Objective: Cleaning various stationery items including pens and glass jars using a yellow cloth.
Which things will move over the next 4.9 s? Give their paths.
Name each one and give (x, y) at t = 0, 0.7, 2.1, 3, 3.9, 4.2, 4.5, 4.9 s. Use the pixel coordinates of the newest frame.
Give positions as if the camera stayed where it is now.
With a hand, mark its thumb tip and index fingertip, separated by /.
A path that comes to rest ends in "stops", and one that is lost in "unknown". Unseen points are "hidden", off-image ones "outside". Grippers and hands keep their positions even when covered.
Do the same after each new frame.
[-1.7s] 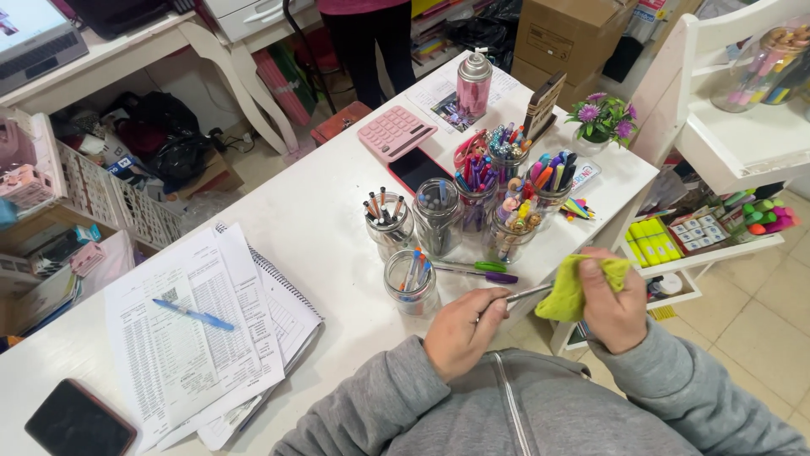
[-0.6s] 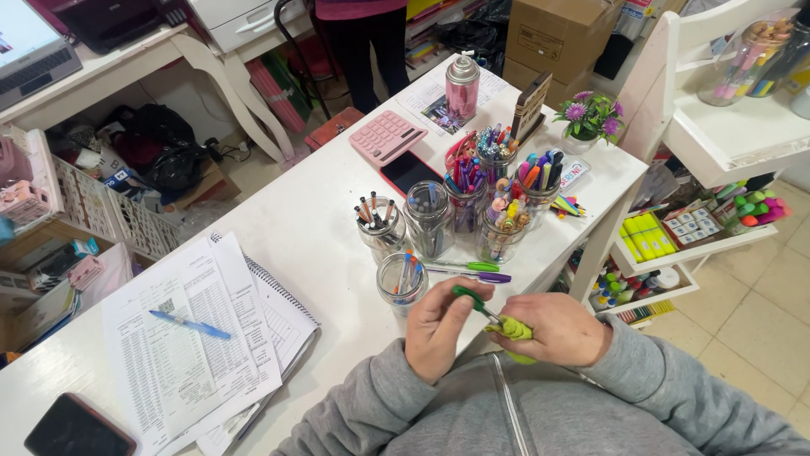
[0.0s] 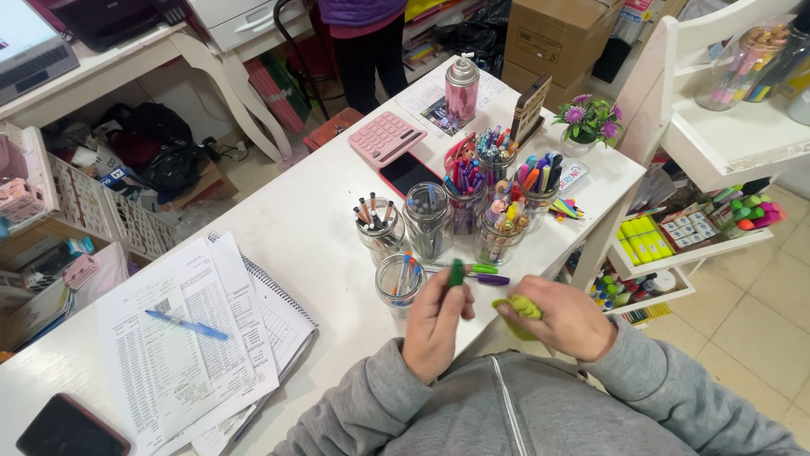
yellow cloth: (520, 314) (530, 318) (527, 317) (511, 332) (551, 285) (501, 353) (503, 352) (528, 340)
pen with dark green cap: (454, 281) (495, 314) (483, 315) (482, 334) (486, 291) (472, 291) (472, 296) (496, 292)
left hand: (460, 294)/(465, 267) (500, 319)/(505, 316) (506, 317)/(503, 301) (500, 350)/(492, 332) (489, 298)/(496, 297) (460, 275)/(486, 276) (452, 272)/(477, 270) (444, 249)/(442, 232)
right hand: (505, 315)/(517, 309) (517, 314)/(513, 306) (510, 299)/(505, 299) (494, 332)/(510, 312) (541, 278)/(544, 266) (480, 323)/(496, 332) (485, 334)/(504, 335) (511, 323)/(507, 318)

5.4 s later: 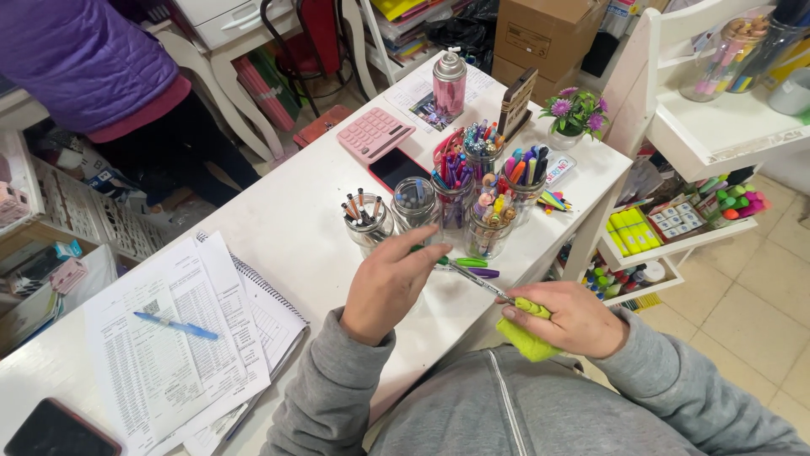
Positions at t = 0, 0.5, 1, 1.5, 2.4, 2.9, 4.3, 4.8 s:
yellow cloth: (528, 329) (539, 315) (573, 272) (512, 313) (502, 314) (509, 307) (499, 303) (473, 284)
pen with dark green cap: (477, 280) (499, 298) (511, 294) (481, 306) (444, 265) (452, 292) (387, 264) hidden
left hand: (434, 255)/(448, 247) (488, 301)/(488, 286) (485, 299)/(481, 287) (467, 308)/(467, 297) (460, 265)/(464, 251) (404, 253)/(446, 251) (387, 246)/(368, 225) (404, 250)/(402, 225)
right hand: (510, 313)/(505, 299) (533, 285)/(517, 287) (555, 277)/(574, 222) (514, 323)/(499, 297) (492, 310)/(489, 316) (491, 315)/(484, 294) (485, 303)/(479, 293) (479, 295)/(467, 270)

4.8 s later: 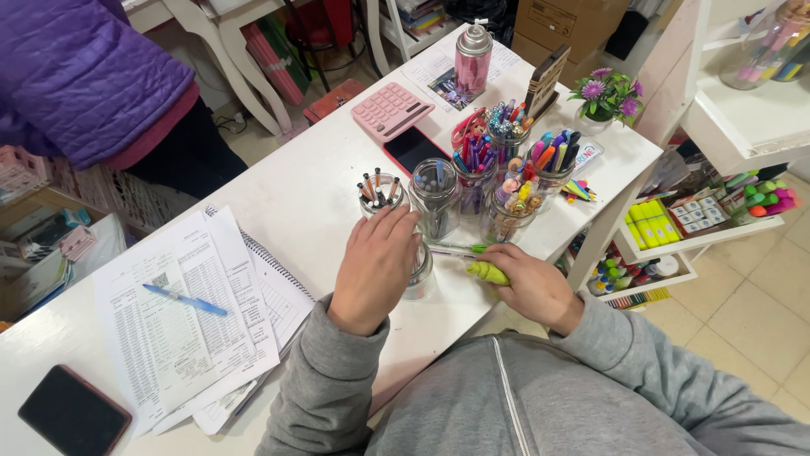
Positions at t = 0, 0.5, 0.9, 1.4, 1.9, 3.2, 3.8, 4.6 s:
yellow cloth: (487, 272) (504, 272) (545, 274) (582, 286) (633, 250) (628, 289) (605, 288) (637, 280)
pen with purple cap: (453, 255) (483, 269) (509, 282) (563, 252) (580, 273) (610, 252) (551, 245) (596, 278)
left hand: (421, 235)/(419, 209) (484, 266)/(490, 254) (505, 293)/(502, 270) (528, 294)/(533, 292) (573, 296)/(575, 279) (625, 274)/(621, 230) (562, 238)/(577, 221) (612, 286)/(617, 282)
right hand: (493, 284)/(482, 258) (508, 293)/(514, 270) (540, 282)/(536, 253) (566, 285)/(576, 264) (634, 241)/(621, 235) (611, 284)/(615, 286) (606, 293)/(597, 278) (622, 279)/(630, 277)

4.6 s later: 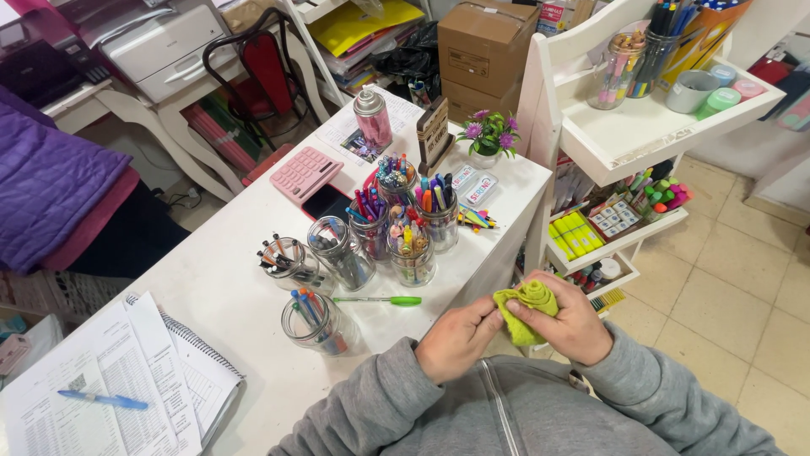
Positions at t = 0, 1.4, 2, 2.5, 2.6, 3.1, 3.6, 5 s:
yellow cloth: (526, 308) (518, 307) (537, 292) (522, 314) (520, 320) (519, 315) (531, 293) (555, 329)
pen with purple cap: (496, 310) (471, 302) (489, 307) (482, 323) (484, 329) (486, 329) (479, 296) (490, 286)
left hand: (499, 319)/(507, 314) (490, 313)/(487, 295) (499, 316)/(494, 298) (498, 330)/(499, 311) (497, 336)/(497, 322) (496, 332)/(498, 315) (501, 306)/(502, 293) (448, 270)/(455, 260)
right hand: (513, 309)/(521, 306) (503, 308)/(504, 294) (529, 287)/(524, 272) (503, 329)/(504, 293) (501, 329)/(511, 315) (503, 312)/(515, 310) (524, 276)/(516, 275) (536, 321)/(545, 333)

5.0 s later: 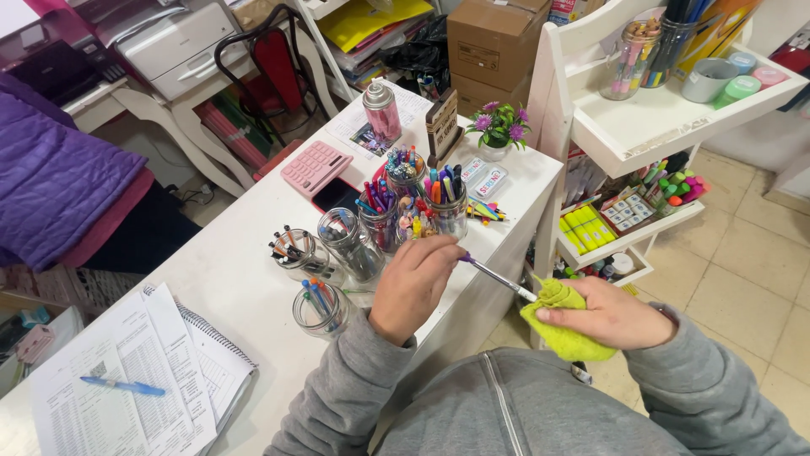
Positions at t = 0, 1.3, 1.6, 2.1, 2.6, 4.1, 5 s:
yellow cloth: (563, 320) (510, 322) (532, 312) (565, 299) (568, 270) (443, 332) (501, 302)
pen with purple cap: (497, 276) (483, 312) (499, 302) (508, 303) (483, 274) hidden hidden
pen with light green cap: (357, 290) (357, 290) (357, 290) (357, 290) (357, 290) (368, 298) (416, 324)
left hand: (456, 260)/(463, 250) (491, 318)/(487, 310) (485, 306)/(480, 297) (490, 312)/(489, 299) (475, 294)/(478, 282) (372, 305)/(375, 303) (447, 333)/(459, 323)
right hand: (544, 312)/(553, 324) (507, 335)/(514, 320) (535, 318)/(524, 301) (552, 304)/(547, 288) (557, 264)/(552, 239) (428, 330)/(426, 318) (492, 280)/(492, 285)

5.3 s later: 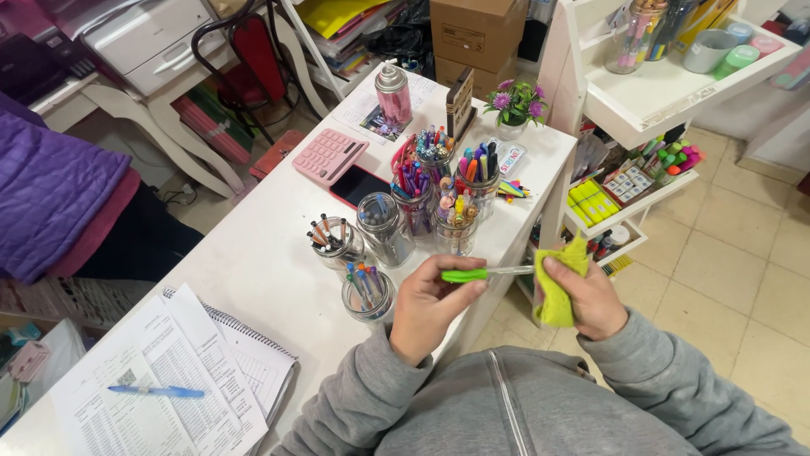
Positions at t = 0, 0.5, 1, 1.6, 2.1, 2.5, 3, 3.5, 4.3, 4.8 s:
yellow cloth: (558, 281) (535, 292) (540, 296) (528, 300) (528, 306) (534, 306) (534, 303) (504, 325) (530, 306) (544, 301)
pen with light green cap: (489, 272) (501, 296) (500, 298) (489, 291) (483, 300) (500, 306) (497, 312) (496, 305) (492, 295) (499, 294)
left hand: (487, 285)/(478, 264) (506, 308)/(510, 291) (512, 315)/(501, 295) (505, 298)/(501, 278) (506, 307)/(504, 288) (506, 313)/(507, 296) (510, 313)/(506, 301) (508, 335)/(498, 322) (512, 308)/(503, 286) (501, 304)/(497, 285)
right hand: (545, 257)/(545, 261) (516, 286)/(515, 258) (523, 288)/(532, 286) (518, 280)/(512, 280) (514, 299)/(519, 296) (518, 302)/(520, 293) (518, 300)/(516, 294) (488, 329)/(492, 297) (515, 282)/(505, 283) (523, 302)/(529, 275)

